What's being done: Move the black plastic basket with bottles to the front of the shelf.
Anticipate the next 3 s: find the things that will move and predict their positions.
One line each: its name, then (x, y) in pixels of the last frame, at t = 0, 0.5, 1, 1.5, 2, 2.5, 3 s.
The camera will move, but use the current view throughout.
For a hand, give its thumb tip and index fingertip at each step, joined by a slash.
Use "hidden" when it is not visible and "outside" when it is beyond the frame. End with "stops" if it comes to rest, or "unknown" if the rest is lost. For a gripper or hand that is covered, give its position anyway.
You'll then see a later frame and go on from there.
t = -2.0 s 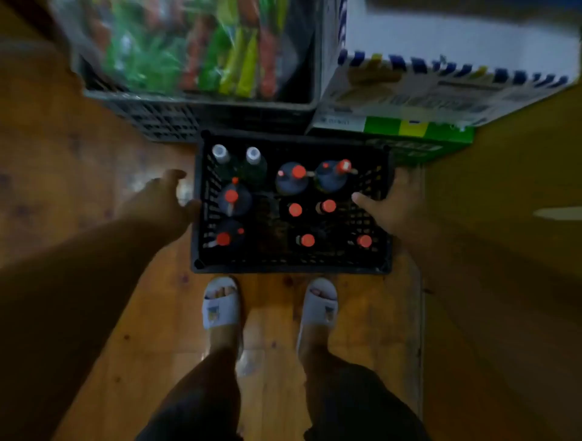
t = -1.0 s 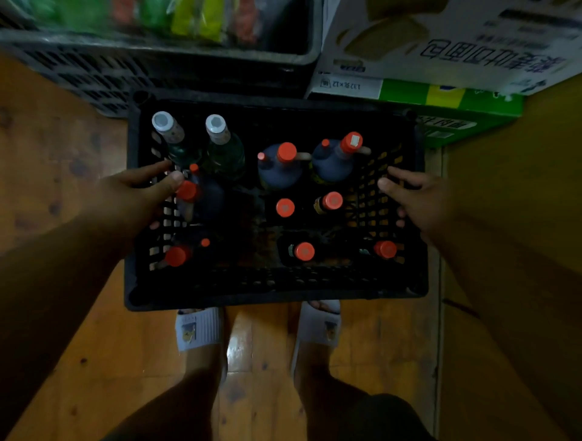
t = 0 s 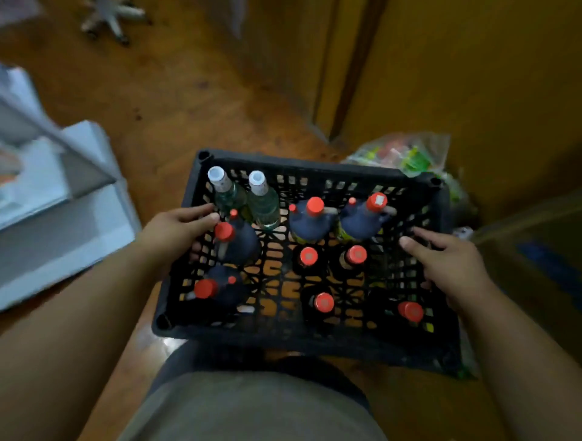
black plastic basket: (311, 262) (59, 352) outside outside outside outside outside
left hand: (216, 216)/(216, 206) outside outside outside outside outside outside
right hand: (402, 236)/(414, 224) (123, 243)/(149, 222) outside outside outside outside outside

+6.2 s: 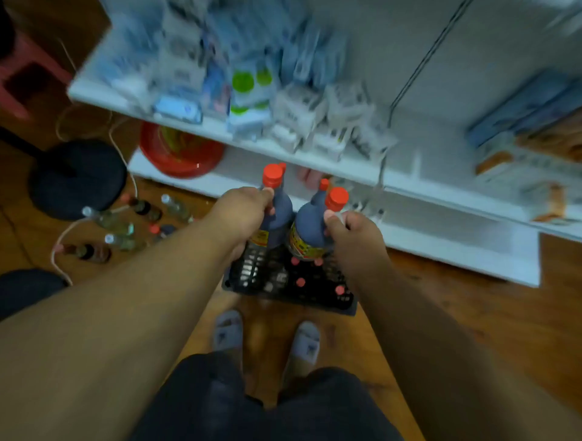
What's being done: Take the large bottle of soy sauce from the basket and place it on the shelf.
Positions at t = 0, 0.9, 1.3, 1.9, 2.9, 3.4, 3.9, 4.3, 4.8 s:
large soy sauce jug with red cap: (271, 215) hidden outside outside outside outside outside outside outside
large soy sauce jug with red cap: (314, 227) hidden hidden outside outside outside outside outside outside

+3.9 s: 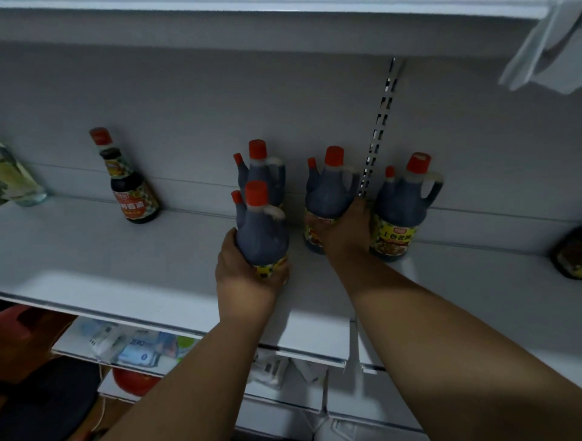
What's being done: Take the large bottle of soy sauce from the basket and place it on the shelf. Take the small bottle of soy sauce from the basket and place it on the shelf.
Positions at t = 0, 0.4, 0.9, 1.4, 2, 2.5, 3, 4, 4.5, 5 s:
large soy sauce jug with red cap: (262, 236) (261, 238) (262, 240) (251, 233) stops
left hand: (286, 265)/(255, 231) (287, 270)/(253, 231) (246, 272)/(234, 239) (231, 259)/(225, 235) (228, 254)/(223, 231) (192, 326)/(197, 295) (172, 372)/(178, 331) (200, 302)/(209, 261) outside outside
right hand: (307, 216)/(349, 197) (313, 234)/(347, 217) (285, 263)/(279, 255) (270, 248)/(269, 244) (266, 248)/(269, 243) (229, 309)/(253, 291) (228, 355)/(247, 325) (253, 290)/(280, 262) outside outside

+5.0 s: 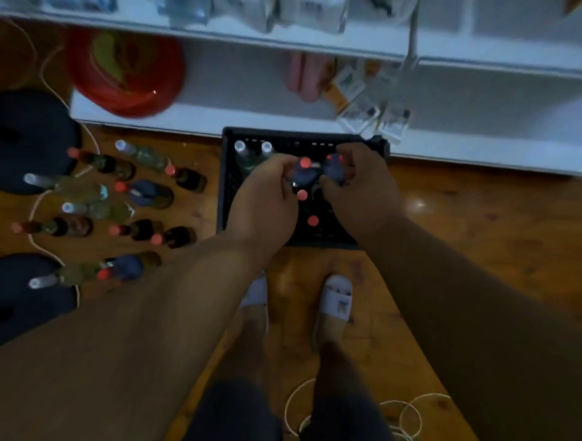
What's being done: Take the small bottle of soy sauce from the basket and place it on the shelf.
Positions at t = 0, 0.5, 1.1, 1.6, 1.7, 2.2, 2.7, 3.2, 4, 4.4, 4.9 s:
small soy sauce bottle with yellow label: (302, 195) (302, 195) (290, 189) hidden hidden hidden hidden hidden hidden hidden hidden
small soy sauce bottle with yellow label: (312, 221) (312, 221) (329, 199) hidden hidden hidden hidden hidden hidden hidden hidden
left hand: (284, 184)/(296, 162) (298, 208)/(296, 188) (301, 175)/(289, 179) unknown
right hand: (324, 174)/(335, 150) (303, 229)/(310, 208) (323, 189)/(331, 192) unknown

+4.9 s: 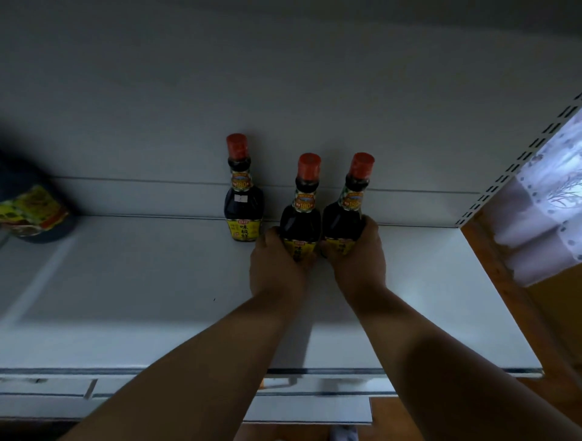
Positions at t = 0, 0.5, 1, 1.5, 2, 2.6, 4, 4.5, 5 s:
small soy sauce bottle with yellow label: (301, 216) (299, 201) stops
small soy sauce bottle with yellow label: (346, 214) (346, 199) stops
left hand: (314, 248)/(278, 226) (314, 234)/(274, 219) (311, 233)/(271, 217) (307, 258)/(283, 240) (228, 371)/(208, 349) outside outside outside outside
right hand: (320, 246)/(346, 221) (323, 233)/(354, 213) (327, 233)/(358, 216) (333, 247)/(367, 229) (251, 335)/(264, 291) outside outside outside outside

